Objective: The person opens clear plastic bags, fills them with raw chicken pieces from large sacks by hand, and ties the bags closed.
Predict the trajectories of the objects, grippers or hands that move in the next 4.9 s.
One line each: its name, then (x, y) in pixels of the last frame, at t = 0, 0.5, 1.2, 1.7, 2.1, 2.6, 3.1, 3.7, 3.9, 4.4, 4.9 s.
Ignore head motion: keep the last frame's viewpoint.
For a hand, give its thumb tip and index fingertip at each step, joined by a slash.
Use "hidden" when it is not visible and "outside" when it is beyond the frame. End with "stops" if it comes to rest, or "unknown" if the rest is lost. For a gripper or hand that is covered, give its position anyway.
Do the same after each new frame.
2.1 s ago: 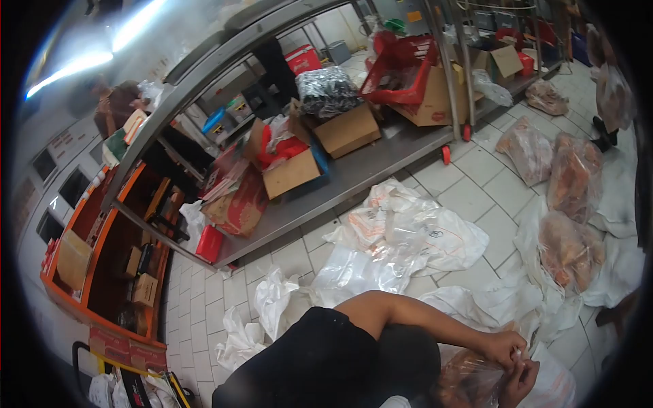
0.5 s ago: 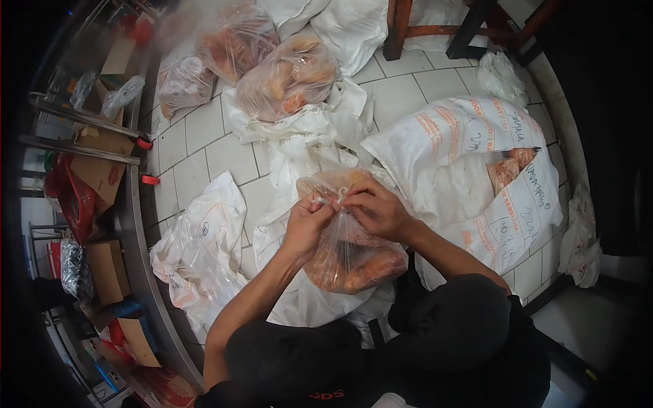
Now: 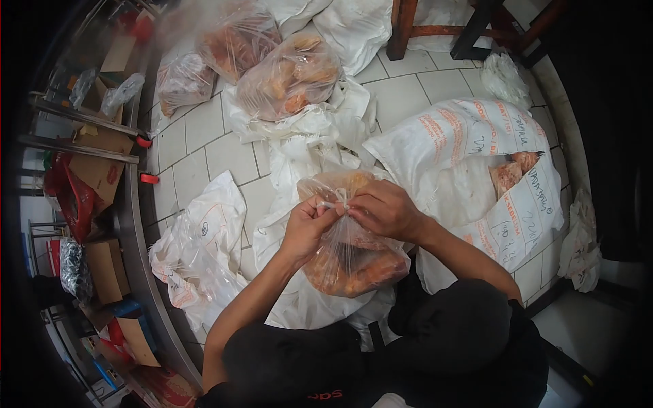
knotted clear bag of chicken: (352, 245) (348, 246) (329, 247) (341, 243) (285, 302) (108, 312) (71, 58) (168, 40) stops
clear plastic bag: (204, 296) (204, 296) (204, 296) (204, 296) (204, 296) (204, 296) (204, 296) (204, 296) (204, 296) (229, 324) (87, 202)
left hand: (339, 206)/(322, 214) (333, 212)/(327, 216) (322, 224)/(322, 210) (310, 281)/(326, 291) (294, 288)/(325, 291) (160, 262)/(172, 231) (67, 97)/(68, 129) (221, 276)/(212, 276) (220, 354)/(214, 359) (220, 293)/(216, 302) (34, 176)/(69, 162)
right hand: (355, 212)/(355, 204) (353, 216)/(358, 205) (337, 218)/(333, 207) (369, 259)/(379, 262) (289, 363)/(312, 376) unknown

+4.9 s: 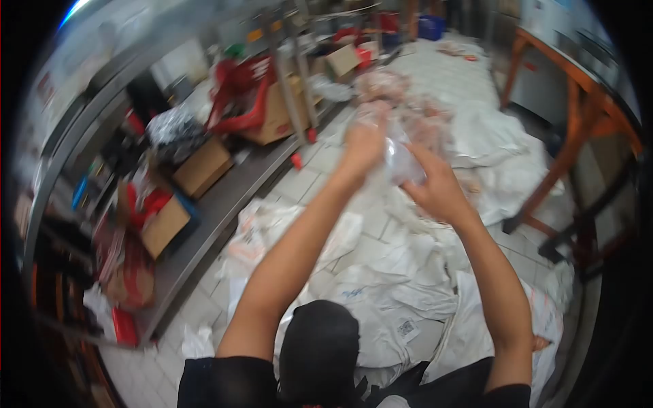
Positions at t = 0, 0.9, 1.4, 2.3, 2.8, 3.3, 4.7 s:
clear plastic bag: (393, 163) (550, 162) (504, 163) (466, 161) (487, 217) (469, 204) (480, 194)
left hand: (391, 110)/(397, 134) (513, 168)/(508, 166) (480, 133)/(475, 137) (437, 83)/(455, 86) (487, 127)/(483, 144) (485, 155)/(478, 159) (406, 152)/(404, 143)
right hand: (394, 185)/(402, 145) (608, 135)/(600, 129) (554, 141)/(568, 143) (497, 158)/(497, 153) (515, 157)/(523, 150) (484, 186)/(486, 185) (545, 221)/(551, 217)

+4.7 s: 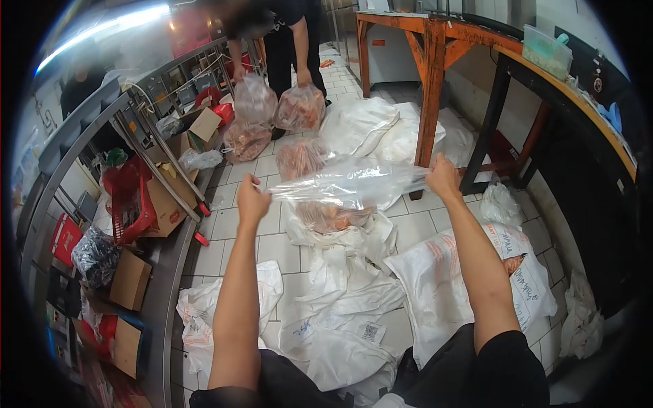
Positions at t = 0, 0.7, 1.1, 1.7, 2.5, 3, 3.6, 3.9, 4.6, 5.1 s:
clear plastic bag: (347, 189) (347, 190) (345, 183) (361, 197) (339, 119) (341, 210) (345, 200) (342, 197) (344, 194) (342, 203)
left hand: (263, 191)/(258, 184) (285, 187)/(274, 184) (278, 183)/(277, 187) (357, 214)/(331, 169) (255, 132)/(239, 128) (298, 210)/(292, 190) (309, 181)/(296, 174) (299, 174)/(288, 172) (310, 179)/(310, 175) (289, 184)/(294, 181)
right hand: (431, 172)/(435, 164) (419, 173)/(423, 167) (412, 144)/(411, 147) (369, 152)/(375, 135) (423, 88)/(436, 73) (396, 216)/(403, 207) (373, 171)/(397, 159) (389, 187)/(413, 175) (375, 182)/(373, 173) (389, 190)/(390, 187)

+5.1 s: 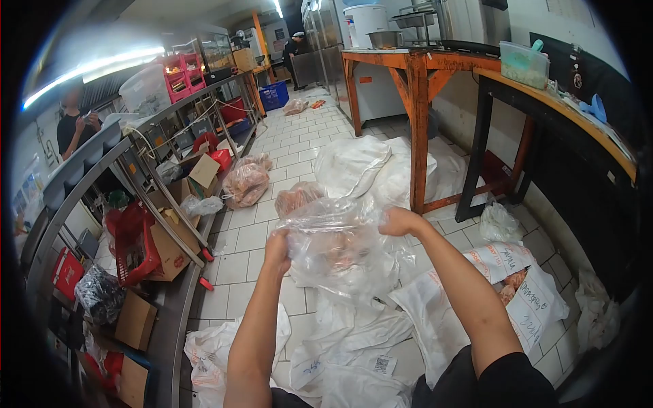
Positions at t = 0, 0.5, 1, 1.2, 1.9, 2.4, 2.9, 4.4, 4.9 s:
clear plastic bag: (342, 245) (340, 252) (345, 245) (344, 235) (316, 237) (342, 201) (327, 224) (344, 213) (328, 232)
left hand: (289, 230)/(295, 227) (269, 251)/(275, 256) (315, 244)/(319, 246) (283, 237)/(293, 240) (255, 220)/(269, 213) (272, 226)/(288, 218) (253, 213)/(256, 224) (298, 247)/(303, 236) (283, 250)/(272, 233)
right hand: (386, 227)/(387, 225) (398, 211)/(389, 212) (365, 188)/(328, 179) (371, 211)/(357, 208) (357, 235)/(354, 220) (420, 139)/(393, 117) (395, 194)/(386, 197) (388, 200)/(392, 173) (386, 220)/(377, 220)

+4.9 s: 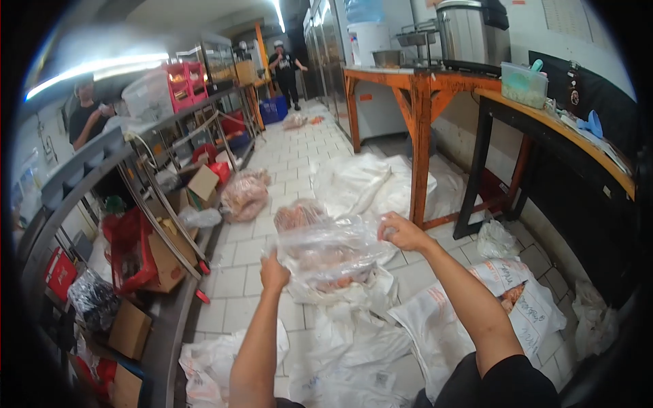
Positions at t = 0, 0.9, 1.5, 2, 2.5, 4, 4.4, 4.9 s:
clear plastic bag: (332, 250) (344, 270) (346, 277) (333, 301) (330, 299) (330, 296) (344, 306) (339, 301)
left hand: (285, 267)/(274, 250) (300, 292)/(290, 281) (302, 295)/(293, 279) (301, 310)/(289, 302) (311, 308)/(298, 300) (309, 313)/(298, 311) (312, 311)/(302, 302) (310, 310)/(299, 298)
right hand: (389, 239)/(381, 239) (392, 247)/(391, 245) (386, 267)/(380, 261) (420, 399)/(398, 397) (380, 364)/(370, 361) (357, 367)/(281, 330) (390, 394)/(364, 392) (371, 388)/(366, 387)

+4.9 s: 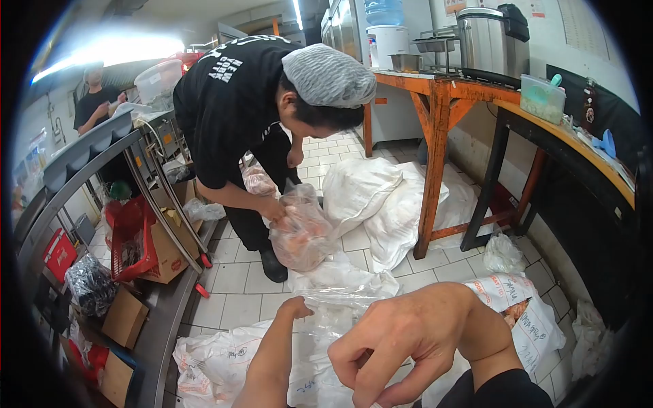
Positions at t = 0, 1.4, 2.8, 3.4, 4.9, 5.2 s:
clear plastic bag: (342, 306) (355, 326) (386, 331) (383, 343) (438, 326) (433, 326)
raw chicken piece: hidden hidden (484, 332) (479, 310) (475, 290) (467, 295)
left hand: (312, 314)/(301, 301) (305, 322)/(306, 304) (354, 318)/(355, 285) (364, 339)/(354, 306) (437, 328)/(439, 297) (426, 323)/(431, 286)
right hand: outside (425, 279)/(423, 280) (481, 354)/(494, 328) (477, 324)/(499, 298) (504, 314)/(517, 304) (499, 326)/(518, 305)

